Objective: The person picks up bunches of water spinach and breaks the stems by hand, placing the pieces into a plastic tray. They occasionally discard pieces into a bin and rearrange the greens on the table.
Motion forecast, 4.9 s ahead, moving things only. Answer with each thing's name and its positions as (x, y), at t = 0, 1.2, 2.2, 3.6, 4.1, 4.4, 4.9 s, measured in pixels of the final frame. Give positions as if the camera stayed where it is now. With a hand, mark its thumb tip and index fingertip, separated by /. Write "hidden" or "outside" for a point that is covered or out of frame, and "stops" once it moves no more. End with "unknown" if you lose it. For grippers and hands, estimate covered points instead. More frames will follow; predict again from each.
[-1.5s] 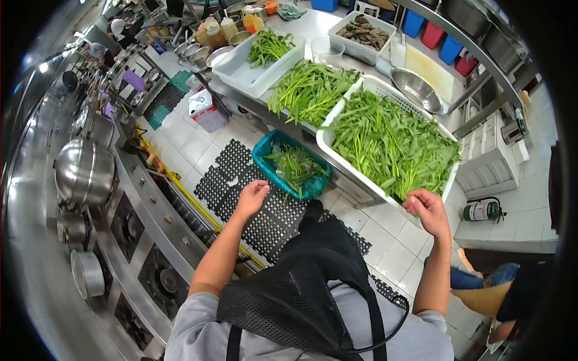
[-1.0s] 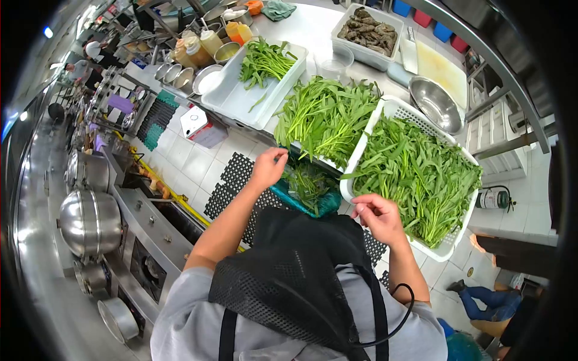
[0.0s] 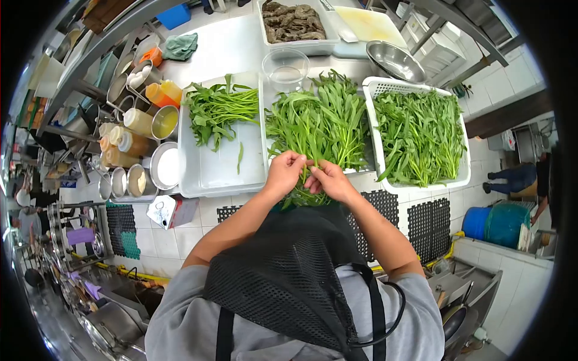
bunch of water spinach: (305, 144) (295, 149) (289, 133) (277, 130) (281, 128) (286, 130) (296, 187)
left hand: (306, 157)/(306, 164) (303, 156)/(303, 159) (295, 140)/(295, 146) (288, 142)/(291, 152) (299, 150)/(300, 148) (301, 148)/(300, 146) (291, 169)/(297, 161)
right hand: (311, 168)/(308, 168) (309, 167)/(309, 167) (324, 166)/(326, 157) (310, 167)/(319, 162) (308, 165)/(309, 154) (304, 173)/(303, 167) (320, 162)/(318, 167)

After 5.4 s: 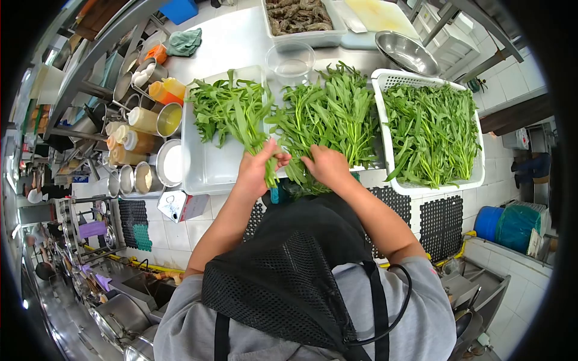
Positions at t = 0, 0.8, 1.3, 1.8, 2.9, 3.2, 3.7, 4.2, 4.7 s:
bunch of water spinach: (249, 126) (273, 128) (293, 137) (249, 125) (276, 129) (285, 125) (251, 112) (251, 105) (279, 135)
left hand: (267, 134)/(276, 149) (297, 141)/(294, 141) (310, 171)/(309, 158) (270, 135)/(273, 141) (299, 144)/(300, 143) (301, 142)/(300, 138) (277, 130)/(277, 116) (277, 133)/(284, 131) (302, 145)/(303, 144)
right hand: (307, 157)/(316, 152) (309, 167)/(309, 156) (318, 156)/(315, 160) (311, 155)/(317, 155) (317, 138)/(316, 127) (313, 158)/(305, 140) (347, 134)/(348, 129) (328, 158)/(330, 155) (307, 161)/(309, 155)

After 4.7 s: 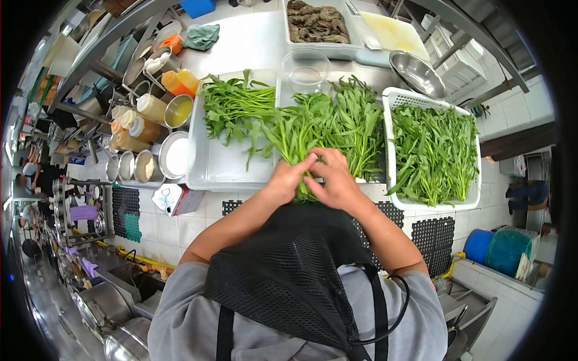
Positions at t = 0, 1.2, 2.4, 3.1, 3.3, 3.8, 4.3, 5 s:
bunch of water spinach: (291, 140) (280, 123) (299, 134) (302, 130) (306, 133) (307, 134) (291, 135) (298, 120)
left hand: (312, 152)/(312, 151) (307, 143)/(304, 137) (314, 164)/(310, 160) (310, 148)/(310, 149) (314, 155)/(315, 156) (322, 159)/(322, 156) (306, 148)/(310, 150) (317, 152)/(317, 148)
right hand: (316, 168)/(319, 163) (316, 169)/(316, 165) (329, 154)/(335, 143) (321, 156)/(317, 152) (318, 145)/(314, 147) (323, 146)/(320, 151) (356, 159)/(364, 162) (354, 165)/(358, 157)

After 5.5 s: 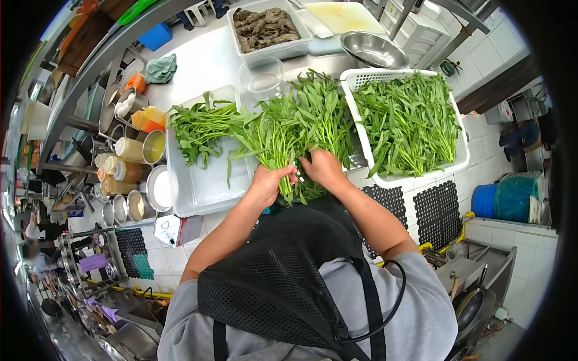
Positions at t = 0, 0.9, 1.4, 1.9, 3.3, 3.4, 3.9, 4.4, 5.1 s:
bunch of water spinach: (274, 143) (271, 139) (276, 139) (246, 125) (274, 145) (271, 140) (268, 138) (279, 138) (261, 145)
left hand: (292, 163)/(292, 160) (287, 157)/(290, 153) (287, 154)/(289, 152) (258, 145)/(266, 150) (286, 157)/(296, 163) (286, 158)/(295, 162) (276, 158)/(277, 152) (285, 162)/(285, 151) (272, 157)/(277, 152)
right hand: (304, 158)/(311, 150) (315, 141)/(315, 145) (291, 169)/(295, 172) (321, 154)/(325, 152) (314, 151)/(320, 150) (300, 165)/(306, 161) (292, 178)/(292, 173) (306, 185)/(304, 190) (321, 183)/(325, 181)

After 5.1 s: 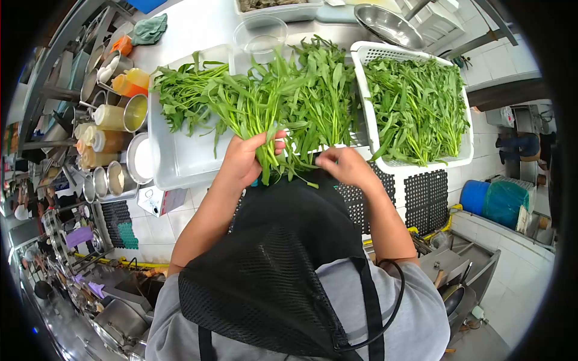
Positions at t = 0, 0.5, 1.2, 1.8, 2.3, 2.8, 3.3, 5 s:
bunch of water spinach: (256, 113) (251, 109) (275, 116) (253, 111) (257, 108) (270, 102) (284, 104) (186, 61)
left hand: (267, 127)/(274, 122) (264, 124)/(271, 117) (284, 148)/(287, 139) (271, 127)/(274, 121) (279, 131)/(278, 114) (287, 140)/(283, 126) (288, 154)/(279, 137) (180, 196)/(167, 189)
right hand: (320, 160)/(324, 158) (327, 107)/(331, 110) (321, 126)/(327, 122) (307, 124)/(306, 117) (289, 148)/(291, 143) (299, 141)/(295, 149) (310, 147)/(305, 154) (188, 113)/(185, 100)

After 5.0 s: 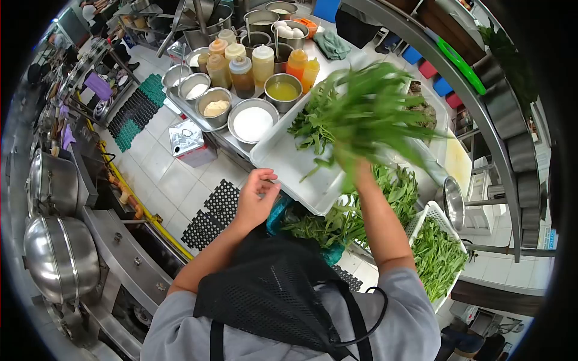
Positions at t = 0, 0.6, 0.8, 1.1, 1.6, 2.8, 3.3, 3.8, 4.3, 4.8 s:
bunch of water spinach: (366, 117) (311, 139) stops
small bunch of water spinach: hidden hidden hidden hidden hidden (376, 211) (379, 193) (368, 201) (370, 204) (366, 200)
water spinach stalk: hidden hidden hidden hidden hidden hidden hidden hidden (403, 222) (423, 216)
left hand: (279, 186)/(273, 171) (292, 177)/(290, 168) (302, 172)/(297, 163) (313, 163)/(305, 154) (317, 164)/(307, 156) (375, 215)/(372, 217) (378, 194)/(375, 194) (371, 208)/(367, 210) (373, 210)/(357, 218) (368, 202)/(362, 218)
right hand: (337, 147)/(341, 136) (328, 158)/(333, 145) (336, 173)/(345, 156) (379, 217)/(389, 210) (383, 236)/(394, 236) (375, 226)/(363, 227) (390, 220)/(393, 220) (379, 223)/(373, 224) (379, 235)/(386, 237) (405, 229)/(408, 229)

